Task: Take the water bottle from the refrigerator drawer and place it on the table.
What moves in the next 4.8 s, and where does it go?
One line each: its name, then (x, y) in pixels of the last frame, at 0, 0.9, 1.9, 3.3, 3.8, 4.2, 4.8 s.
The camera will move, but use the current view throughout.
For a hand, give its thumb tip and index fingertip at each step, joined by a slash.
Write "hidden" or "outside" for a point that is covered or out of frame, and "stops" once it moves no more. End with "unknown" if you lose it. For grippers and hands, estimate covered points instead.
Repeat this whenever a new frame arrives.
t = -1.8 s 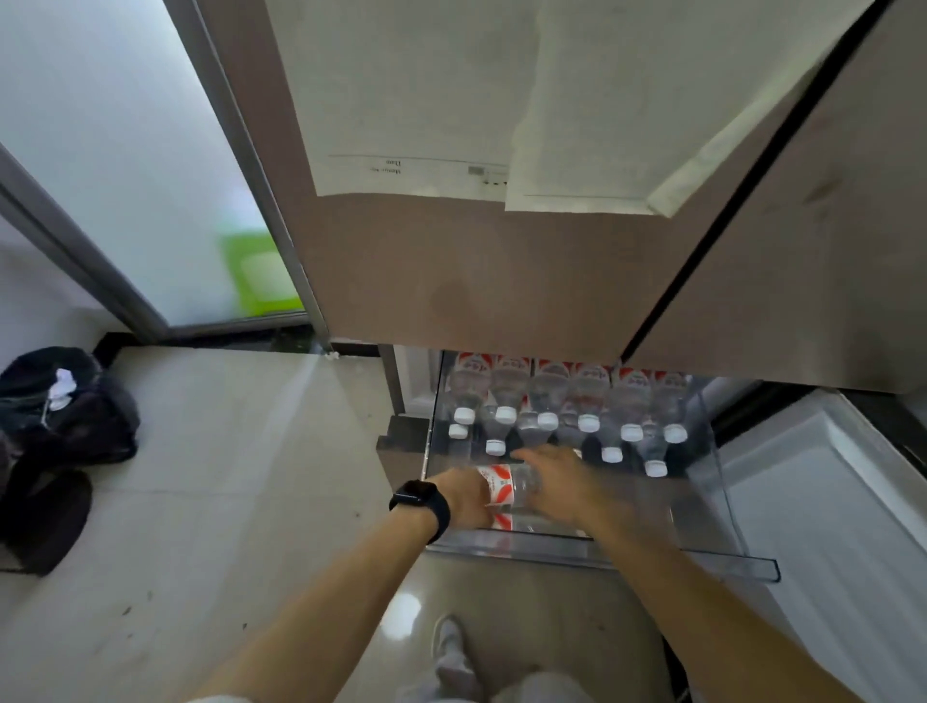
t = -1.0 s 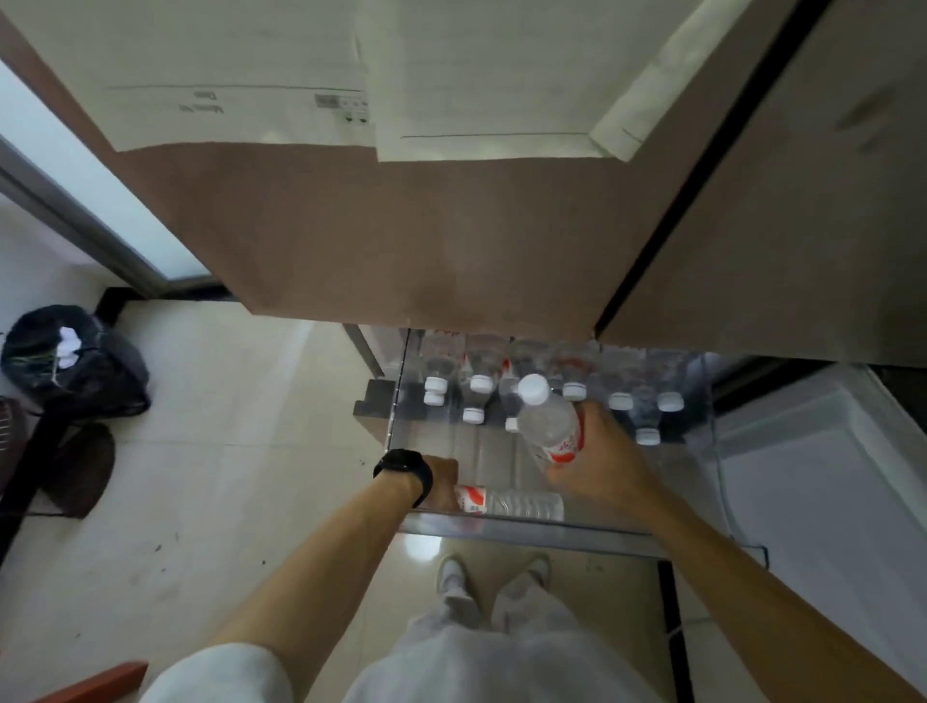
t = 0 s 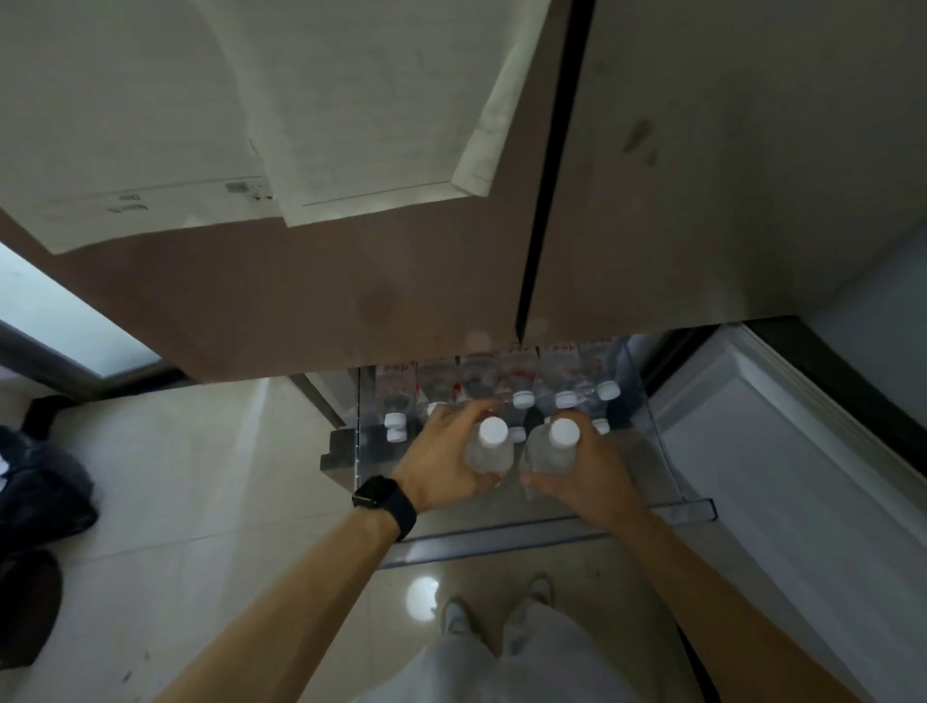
clear water bottle with red label: (550, 458) (570, 451) outside hidden hidden hidden hidden
clear water bottle with red label: (490, 455) (471, 431) hidden hidden hidden hidden hidden
left hand: (504, 479)/(501, 409) (507, 439)/(478, 395) unknown
right hand: (518, 480)/(547, 428) (550, 450)/(569, 440) unknown

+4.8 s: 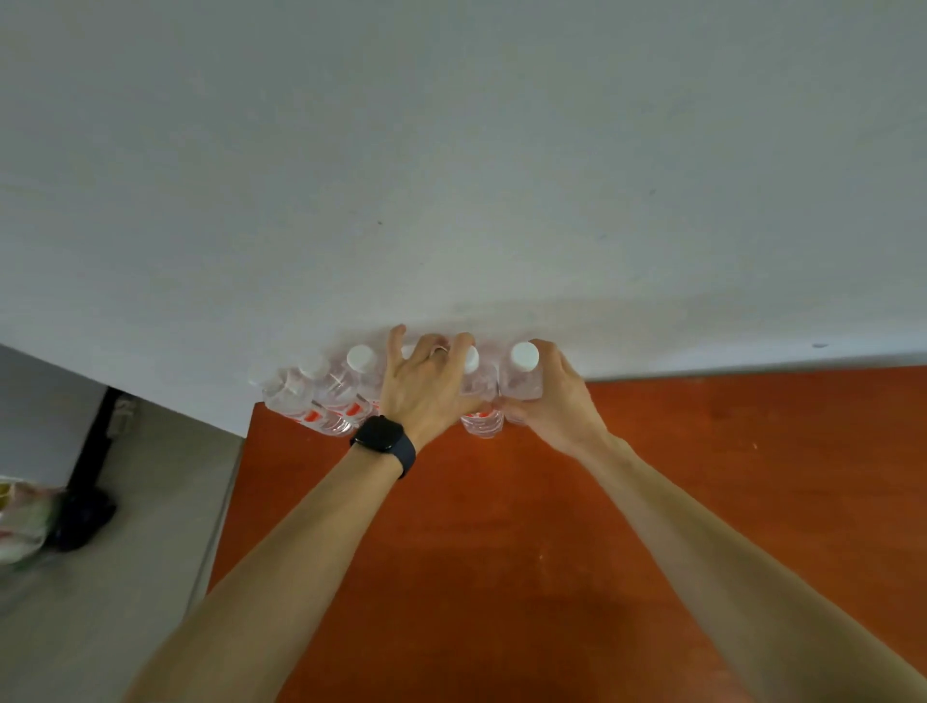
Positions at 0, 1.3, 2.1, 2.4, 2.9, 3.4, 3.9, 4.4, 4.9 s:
left hand: (491, 393)/(460, 351) (479, 376)/(454, 337) (474, 383)/(467, 335) (509, 438)/(517, 392) outside unknown
right hand: (492, 400)/(522, 348) (498, 404)/(523, 360) (514, 424)/(543, 350) (577, 464)/(589, 411) outside unknown

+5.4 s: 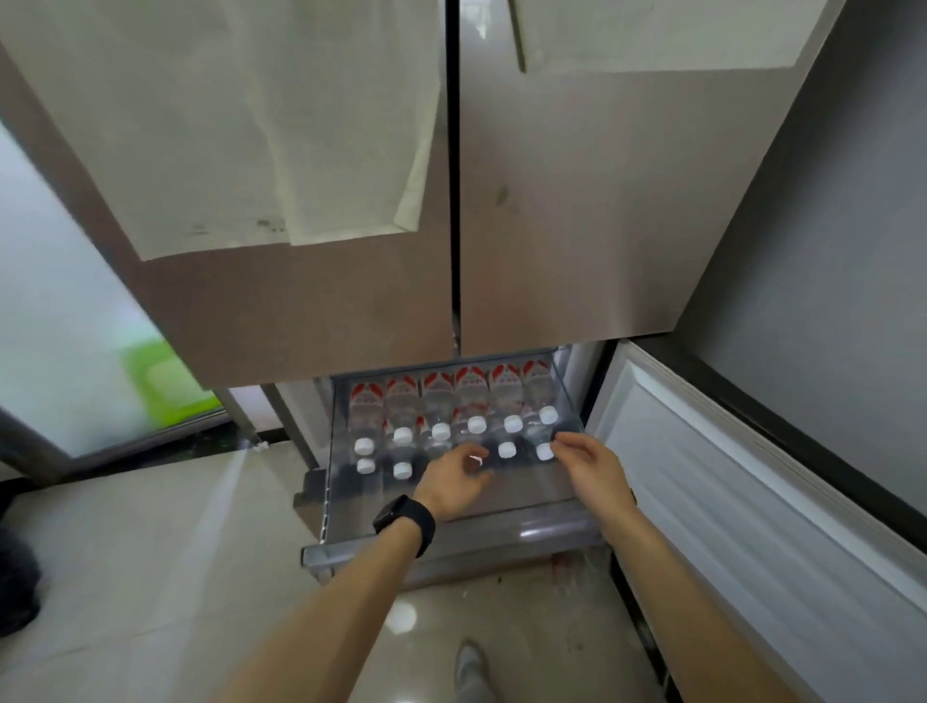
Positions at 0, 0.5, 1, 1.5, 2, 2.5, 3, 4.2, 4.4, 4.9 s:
clear water bottle with red label: (507, 397) (507, 397) (510, 404) (493, 433) (460, 463) (459, 455) (456, 448) hidden hidden hidden
clear water bottle with red label: (540, 390) (540, 390) (550, 395) (573, 432) (505, 471) (498, 460) (502, 455) hidden hidden hidden
left hand: (491, 471)/(486, 454) (516, 422)/(524, 423) (525, 420)/(535, 441) (472, 431)/(451, 438) (462, 447)/(448, 433) (485, 478)/(468, 431) (477, 463)/(466, 430) unknown
right hand: (550, 446)/(551, 440) (539, 419)/(535, 416) (553, 412)/(544, 422) (594, 412)/(609, 402) (506, 447)/(509, 439) (473, 484)/(486, 462) (485, 473)/(495, 453) unknown

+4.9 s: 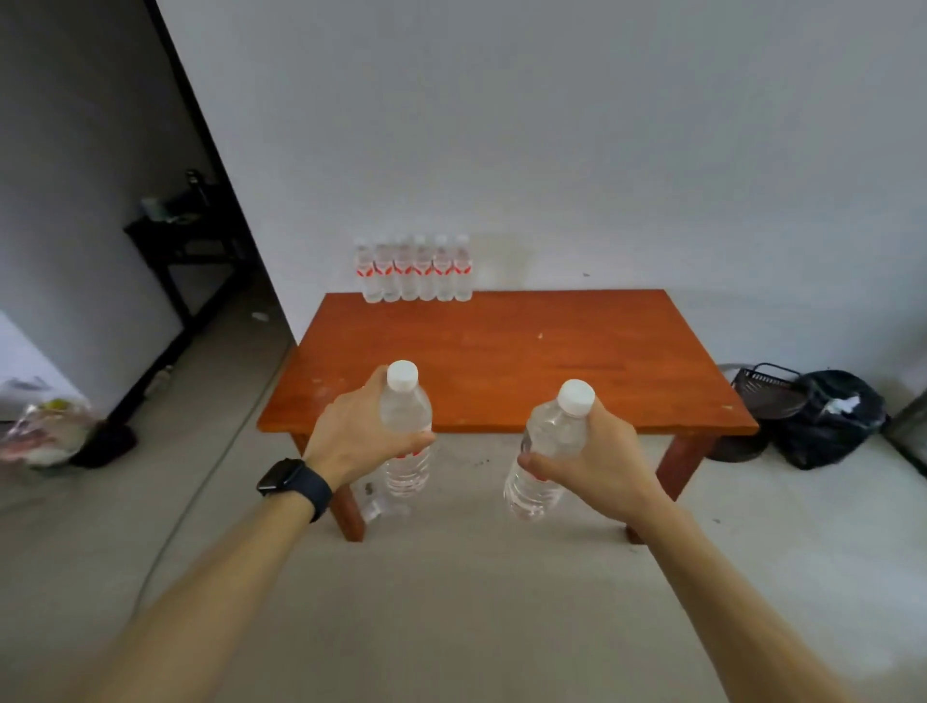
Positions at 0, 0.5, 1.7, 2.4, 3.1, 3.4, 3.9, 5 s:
clear water bottle with red label: (406, 429) (370, 348) (356, 276) (360, 284) (365, 283) (364, 281) (364, 281) hidden
clear water bottle with red label: (549, 451) (460, 356) (378, 266) (385, 284) (386, 282) (386, 282) (386, 282) hidden
left hand: (435, 430)/(405, 378) (391, 349)/(365, 323) (366, 284)/(361, 273) (367, 293)/(358, 287) (371, 290)/(364, 288) (367, 293)/(355, 288) (407, 303)/(413, 301) outside
right hand: (525, 460)/(547, 418) (444, 365)/(462, 345) (369, 274)/(386, 260) (374, 296)/(392, 289) (375, 295)/(391, 286) (383, 303)/(399, 289) (429, 314)/(436, 316) outside

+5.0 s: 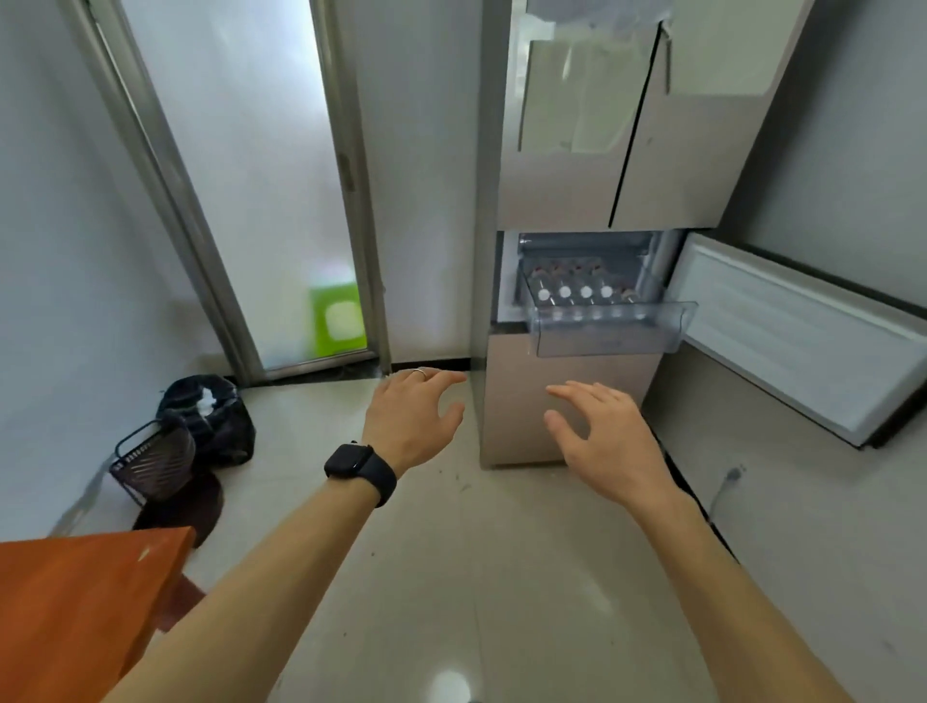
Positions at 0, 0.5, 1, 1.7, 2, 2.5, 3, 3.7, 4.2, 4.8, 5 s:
clear water bottle with red label: (581, 280) (581, 280) (581, 280) (581, 280) (583, 280) (585, 271) (602, 281) (594, 297) (596, 298) (590, 245) (589, 244)
clear water bottle with red label: (600, 280) (600, 280) (600, 280) (600, 280) (603, 281) (630, 272) (632, 280) (618, 296) (616, 304) (646, 244) (646, 237)
left hand: (458, 399)/(462, 371) (578, 283)/(579, 268) (607, 273)/(599, 268) (592, 280)/(595, 283) (594, 276)/(599, 285) (589, 265)/(579, 278) (612, 260)/(599, 261) (609, 300)/(597, 280) (608, 297)/(597, 286) (619, 237)/(593, 224) (625, 229)/(593, 224)
right hand: (550, 414)/(550, 386) (649, 291)/(649, 279) (643, 275)/(640, 269) (610, 282)/(604, 286) (607, 278)/(601, 288) (650, 266)/(656, 271) (636, 261)/(637, 262) (610, 299)/(608, 287) (609, 304)/(612, 297) (639, 236)/(648, 231) (644, 225)/(646, 219)

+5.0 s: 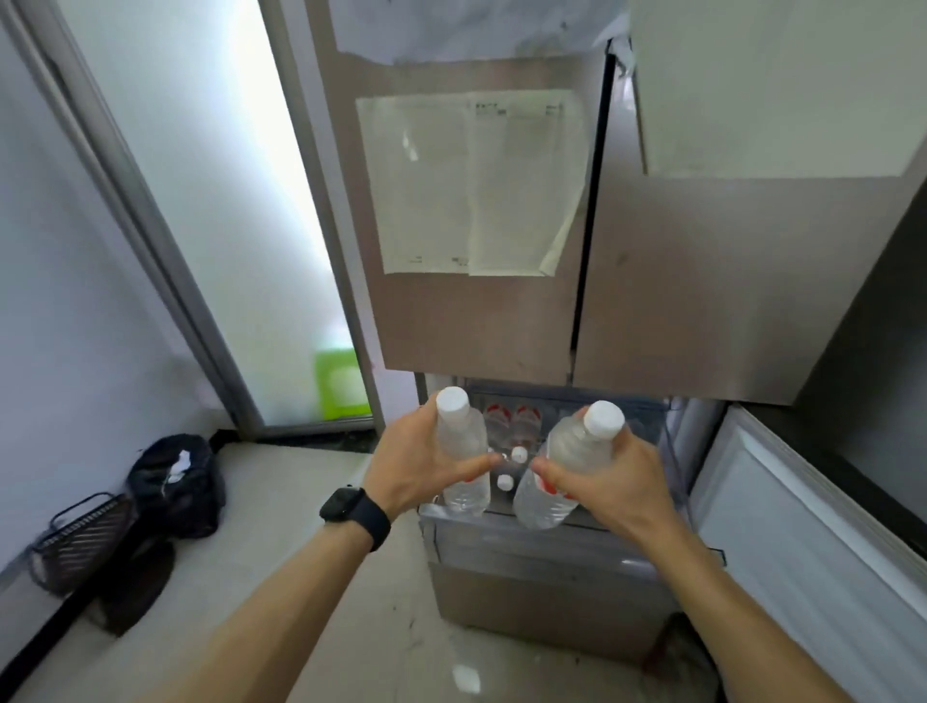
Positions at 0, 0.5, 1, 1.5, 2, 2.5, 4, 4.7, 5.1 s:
clear water bottle with red label: (462, 452) outside hidden hidden hidden hidden hidden hidden hidden
clear water bottle with red label: (565, 467) outside hidden hidden hidden hidden hidden hidden hidden
left hand: (503, 459)/(465, 422) outside unknown
right hand: (534, 465)/(571, 429) outside/(185, 680) unknown

